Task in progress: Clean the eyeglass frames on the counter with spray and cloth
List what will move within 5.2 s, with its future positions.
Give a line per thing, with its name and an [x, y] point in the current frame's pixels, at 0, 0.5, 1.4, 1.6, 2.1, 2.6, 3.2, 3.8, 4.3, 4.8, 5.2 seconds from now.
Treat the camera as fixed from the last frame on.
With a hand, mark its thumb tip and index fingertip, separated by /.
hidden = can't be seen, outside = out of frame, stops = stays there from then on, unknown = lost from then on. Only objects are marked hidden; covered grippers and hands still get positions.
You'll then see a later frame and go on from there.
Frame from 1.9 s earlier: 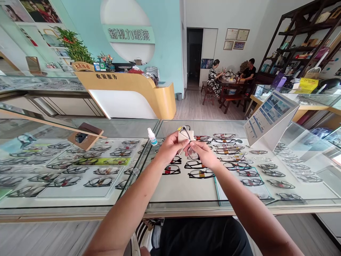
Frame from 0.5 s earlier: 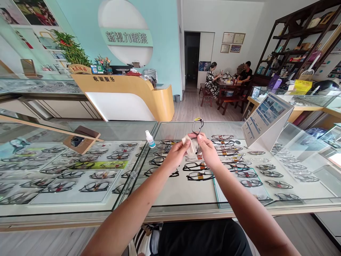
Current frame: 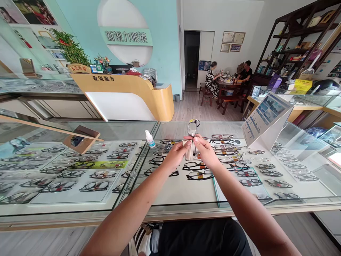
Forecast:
dark thin-rimmed eyeglasses with yellow tag: [192, 137] [192, 138] [192, 138] [193, 139] [194, 137] [192, 139] [202, 132] [194, 143] [192, 141] [185, 133] [186, 133]
cream cleaning cloth: [189, 148] [188, 151] [189, 150] [188, 150] [191, 148] [188, 149] [173, 142] [179, 151] [177, 150] [166, 144] [167, 144]
left hand: [192, 141]/[192, 148] [195, 146]/[194, 149] [194, 144]/[193, 146] [190, 141]/[191, 151] [196, 152]/[198, 147] [191, 141]/[193, 147] [181, 140]/[177, 146] [192, 148]/[189, 133] [192, 146]/[185, 131] [181, 136]/[168, 127] [181, 136]/[169, 128]
right hand: [194, 137]/[184, 142] [193, 138]/[183, 144] [192, 138]/[179, 141] [192, 139]/[181, 142] [195, 135]/[186, 139] [192, 139]/[182, 143] [204, 131]/[195, 139] [196, 143]/[197, 156] [195, 143]/[198, 154] [195, 142]/[202, 129] [196, 139]/[203, 129]

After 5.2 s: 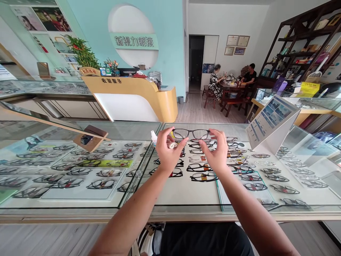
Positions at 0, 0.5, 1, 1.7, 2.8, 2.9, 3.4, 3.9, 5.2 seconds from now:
dark thin-rimmed eyeglasses with yellow tag: [191, 134] [192, 135] [195, 89] [197, 93] [198, 94] [197, 93] [190, 87] [189, 87] [194, 91]
cream cleaning cloth: [172, 144] [173, 146] [161, 112] [167, 116] [169, 118] [168, 117] [163, 112] [161, 112] [166, 115]
left hand: [186, 137]/[174, 129] [186, 138]/[174, 128] [188, 101]/[158, 77] [193, 104]/[160, 76] [195, 105]/[162, 77] [194, 104]/[162, 77] [184, 98]/[154, 75] [181, 97]/[153, 77] [190, 102]/[154, 79]
right hand: [201, 140]/[208, 130] [201, 141]/[208, 131] [212, 104]/[223, 82] [212, 106]/[222, 86] [210, 107]/[220, 88] [211, 106]/[221, 87] [216, 105]/[225, 75] [216, 104]/[222, 77] [210, 102]/[216, 85]

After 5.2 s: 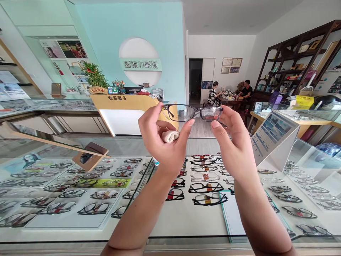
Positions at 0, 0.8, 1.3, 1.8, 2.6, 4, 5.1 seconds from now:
dark thin-rimmed eyeglasses with yellow tag: [197, 112] [190, 109] [191, 109] [190, 109] [195, 115] [199, 117] [207, 129]
cream cleaning cloth: [170, 136] [165, 128] [166, 128] [167, 128] [169, 136] [173, 129] [179, 132]
left hand: [193, 122]/[160, 103] [184, 117]/[161, 100] [186, 117]/[162, 100] [186, 117]/[161, 100] [192, 123]/[156, 102] [192, 124]/[178, 102] [208, 136]/[192, 110]
right hand: [213, 123]/[217, 106] [218, 125]/[219, 100] [217, 125]/[219, 99] [217, 125]/[218, 99] [232, 114]/[221, 101] [234, 120]/[225, 112] [213, 130]/[209, 135]

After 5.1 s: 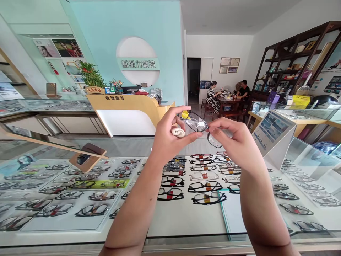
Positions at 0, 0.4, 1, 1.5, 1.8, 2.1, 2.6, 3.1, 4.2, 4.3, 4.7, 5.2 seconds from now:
dark thin-rimmed eyeglasses with yellow tag: [206, 129] [205, 129] [206, 131] [203, 132] [203, 132] [205, 121] [197, 118] [193, 121] [180, 151] [180, 153] stops
cream cleaning cloth: [177, 132] [169, 130] [168, 131] [172, 135] [172, 135] [175, 137] [182, 133] [178, 128] hidden hidden hidden hidden
left hand: [206, 135]/[191, 109] [184, 118]/[185, 120] [188, 124]/[185, 123] [192, 131]/[189, 127] [193, 132]/[189, 126] [195, 130]/[188, 133] [199, 122]/[195, 126] [194, 121]/[189, 123] [178, 154]/[178, 152] stops
right hand: [212, 129]/[208, 135] [210, 132]/[207, 137] [211, 130]/[208, 136] [206, 131]/[205, 138] [204, 132]/[204, 139] [209, 123]/[207, 127] [200, 124]/[192, 123] [196, 124]/[197, 120] [191, 138]/[197, 143] [190, 140]/[196, 145] [188, 143]/[195, 147] [190, 141]/[202, 148]

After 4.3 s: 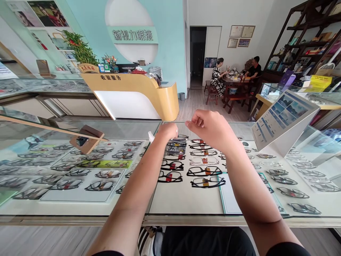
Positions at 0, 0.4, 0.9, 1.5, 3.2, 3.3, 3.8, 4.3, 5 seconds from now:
cream cleaning cloth: hidden hidden hidden [141, 162] [137, 173] stops
white drawer with wood and glass front: hidden hidden hidden [196, 249] hidden [204, 217] [201, 229] [201, 241] outside
right hand: [188, 124]/[195, 130] [185, 128]/[193, 132] [188, 126]/[201, 134] [232, 184]/[242, 195] [249, 178]/[250, 186] [256, 178]/[255, 185] [273, 221]/[274, 232] [273, 200]/[271, 204] [287, 165]/[287, 162]

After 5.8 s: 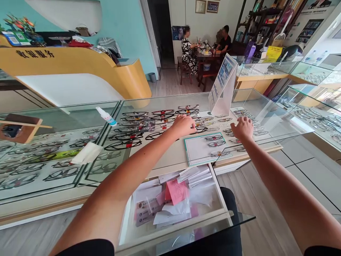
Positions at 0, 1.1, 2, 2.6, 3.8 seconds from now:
black-framed eyeglasses with yellow tag: [198, 129] [198, 153] [200, 148] stops
left hand: [195, 131]/[192, 129] [196, 161]/[196, 162] [201, 158]/[200, 159] [202, 159]/[201, 157] [198, 146]/[201, 145]

